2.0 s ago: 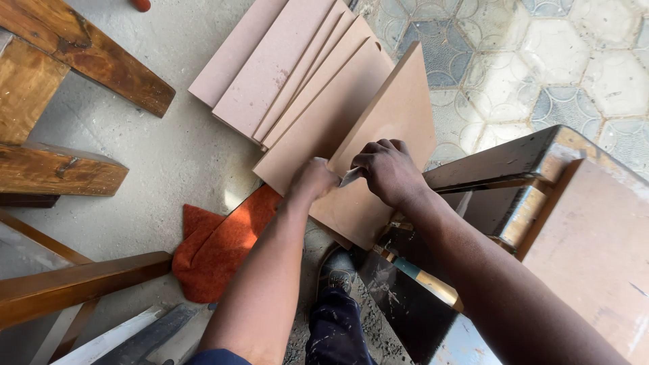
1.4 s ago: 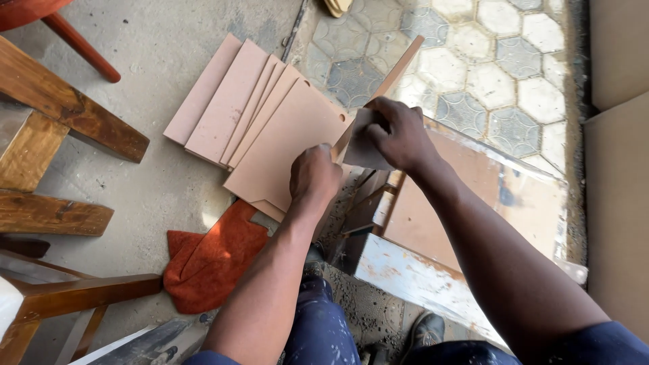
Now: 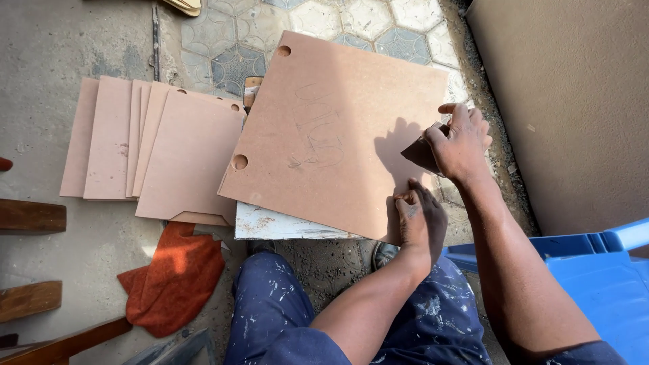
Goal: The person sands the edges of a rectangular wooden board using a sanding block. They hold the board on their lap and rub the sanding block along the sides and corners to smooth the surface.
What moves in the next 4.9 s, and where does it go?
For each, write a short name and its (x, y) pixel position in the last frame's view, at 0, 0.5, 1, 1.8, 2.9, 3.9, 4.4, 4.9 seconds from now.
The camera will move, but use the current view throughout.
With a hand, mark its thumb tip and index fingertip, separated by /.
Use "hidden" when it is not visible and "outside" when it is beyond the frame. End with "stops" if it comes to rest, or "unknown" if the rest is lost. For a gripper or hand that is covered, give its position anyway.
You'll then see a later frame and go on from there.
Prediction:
brown MDF board with two holes and pencil writing: (337, 134) (342, 136) (356, 138) (359, 143) (368, 146) (361, 139) (360, 141) (366, 143)
flat sanding block with teal edge: (426, 152) (409, 160) (437, 153) (452, 175) (447, 219) (463, 228) (447, 202) (449, 200)
left hand: (413, 207)/(411, 193) (397, 200)/(389, 169) (421, 190)/(411, 163) (447, 189)/(425, 156) (447, 190)/(427, 165) (448, 183)/(430, 152) stops
right hand: (432, 134)/(443, 115) (403, 189)/(401, 176) (432, 178)/(435, 169) (447, 182)/(453, 163) (459, 188)/(444, 183) (474, 190)/(434, 199) (452, 168)/(425, 172) (454, 171)/(430, 175)

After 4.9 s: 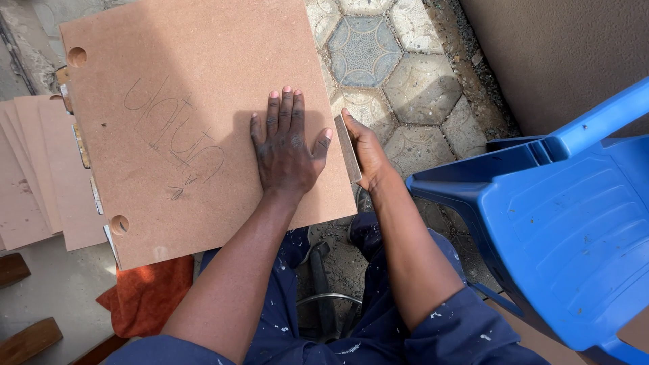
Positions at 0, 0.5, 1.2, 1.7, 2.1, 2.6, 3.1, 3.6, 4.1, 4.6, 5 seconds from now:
brown MDF board with two holes and pencil writing: (205, 117) (211, 118) (208, 119) (191, 114) (203, 119) (196, 120) (202, 122) (199, 124) (201, 121) (201, 120) (205, 118)
flat sanding block with teal edge: (348, 149) (355, 153) (353, 189) (335, 149) (335, 185) (329, 144) (343, 158) (357, 182) (349, 162) (350, 165) (355, 158)
left hand: (330, 129)/(300, 94) (347, 158)/(315, 106) (324, 133)/(314, 102) (325, 126)/(310, 95) (299, 134)/(309, 111) (303, 130)/(304, 105) (332, 135)/(306, 99) (334, 134)/(305, 98) (322, 130)/(307, 100) (318, 134)/(309, 104) (319, 134)/(307, 103)
right hand: (340, 112)/(321, 123) (359, 119)/(342, 135) (348, 198)/(343, 174) (339, 164)/(340, 136) (319, 187)/(339, 169) (318, 127)/(346, 107) (328, 110)/(326, 120) (340, 140)/(320, 148) (359, 135)/(373, 136) (339, 107)/(304, 129) (366, 135)/(326, 148)

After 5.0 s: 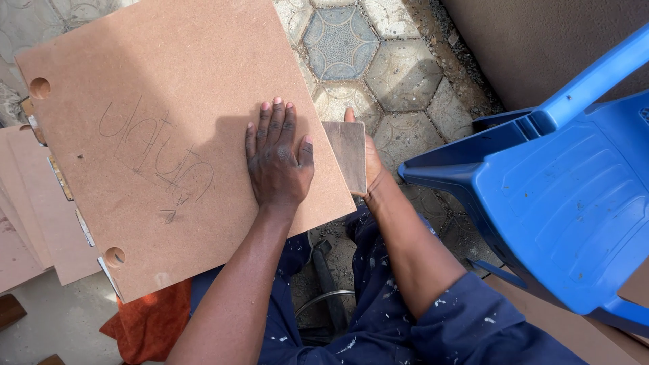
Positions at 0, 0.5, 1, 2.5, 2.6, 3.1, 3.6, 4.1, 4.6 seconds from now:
brown MDF board with two holes and pencil writing: (188, 134) (192, 131) (197, 132) (192, 134) (192, 134) (197, 150) stops
flat sanding block with teal edge: (347, 156) (337, 168) (342, 179) (345, 161) (355, 175) (331, 136) (327, 142) (316, 91) (328, 96)
left hand: (308, 136)/(291, 105) (307, 137)/(290, 107) (307, 138)/(291, 107) (305, 96)/(265, 69) (305, 94)/(264, 68) (311, 126)/(281, 96) (306, 97)/(273, 65) (291, 92)/(276, 65) (291, 89)/(274, 60)
right hand: (355, 131)/(316, 149) (331, 118)/(320, 134) (322, 134)/(306, 154) (336, 154)/(336, 156) (345, 170)/(341, 172) (319, 124)/(315, 135) (319, 136)/(331, 117) (312, 93)/(315, 75) (314, 75)/(304, 76)

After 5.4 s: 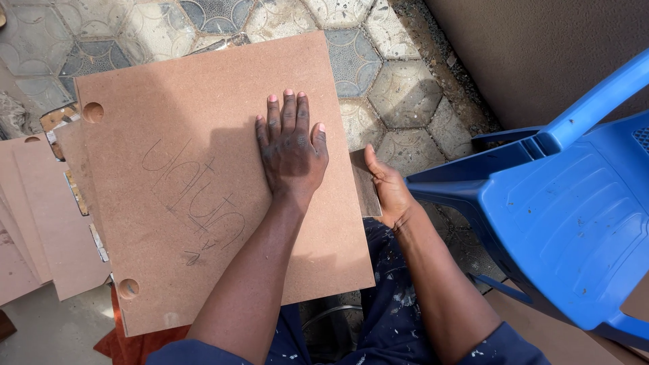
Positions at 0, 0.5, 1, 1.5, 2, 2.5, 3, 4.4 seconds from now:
flat sanding block with teal edge: (366, 182) (351, 183) (345, 142) (348, 147) (372, 189) (349, 173) (350, 95) (322, 97)
right hand: (363, 147)/(338, 157) (342, 147)/(327, 142) (325, 88)/(315, 89) (327, 100)/(311, 103) (375, 148)/(340, 162) (333, 121)/(323, 126) (315, 63)/(342, 52) (313, 59)/(329, 67)

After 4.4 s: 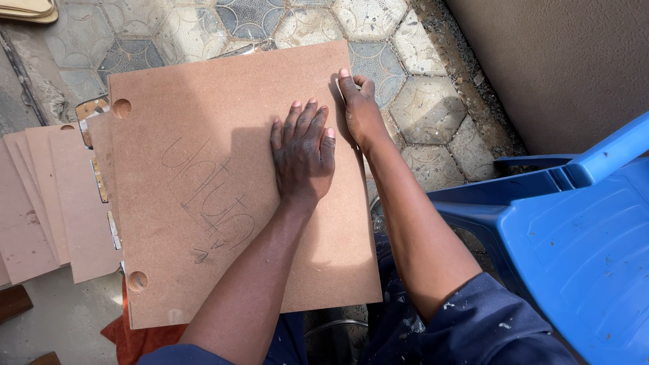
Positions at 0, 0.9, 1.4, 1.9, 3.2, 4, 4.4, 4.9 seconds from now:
brown MDF board with two holes and pencil writing: (243, 182) (224, 206) (222, 203) (220, 212) (214, 209) (219, 200) (220, 196) (222, 195)
flat sanding block with teal edge: (344, 106) (349, 181) (349, 111) (345, 132) (354, 112) (348, 107) (350, 98) (345, 133)
left hand: (329, 128)/(325, 108) (343, 116)/(321, 105) (334, 76)/(325, 71) (329, 78)/(317, 74) (312, 71)/(318, 75) (331, 83)/(320, 72) (337, 79)/(319, 71) (335, 73)/(314, 73)
right hand: (339, 70)/(353, 78) (339, 158)/(351, 139) (338, 104)/(350, 86) (339, 139)/(347, 109) (326, 128)/(333, 88) (366, 78)/(335, 87) (344, 80)/(334, 83) (344, 133)/(343, 111)

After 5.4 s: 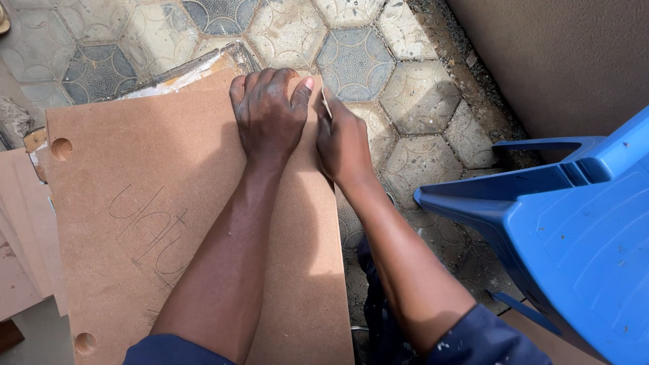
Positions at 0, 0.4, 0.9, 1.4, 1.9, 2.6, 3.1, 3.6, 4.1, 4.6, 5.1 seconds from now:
brown MDF board with two holes and pencil writing: (198, 225) (198, 224) (198, 225) (198, 225) (199, 228) (196, 227) (200, 226) (198, 217) stops
flat sanding block with teal edge: (327, 106) (322, 88) (337, 100) (350, 134) (338, 140) (319, 98) (319, 80) (324, 138) (340, 117) (309, 101) (324, 119)
left hand: (316, 74)/(294, 77) (311, 75)/(291, 75) (305, 73)/(291, 74) (303, 78)/(294, 74) (303, 71)/(287, 80) (295, 74)/(290, 81) (293, 71)/(287, 76) (280, 52)/(277, 59) (281, 54)/(276, 53) (279, 59)/(279, 58) (265, 54)/(275, 59)
right hand: (323, 114)/(325, 87) (317, 90)/(319, 69) (327, 74)/(324, 85) (335, 103)/(333, 118) (322, 123)/(313, 123) (297, 46)/(300, 55) (299, 42)/(313, 49) (306, 120)/(325, 110) (341, 86)/(321, 94) (291, 91)/(317, 68) (279, 142)/(302, 90)

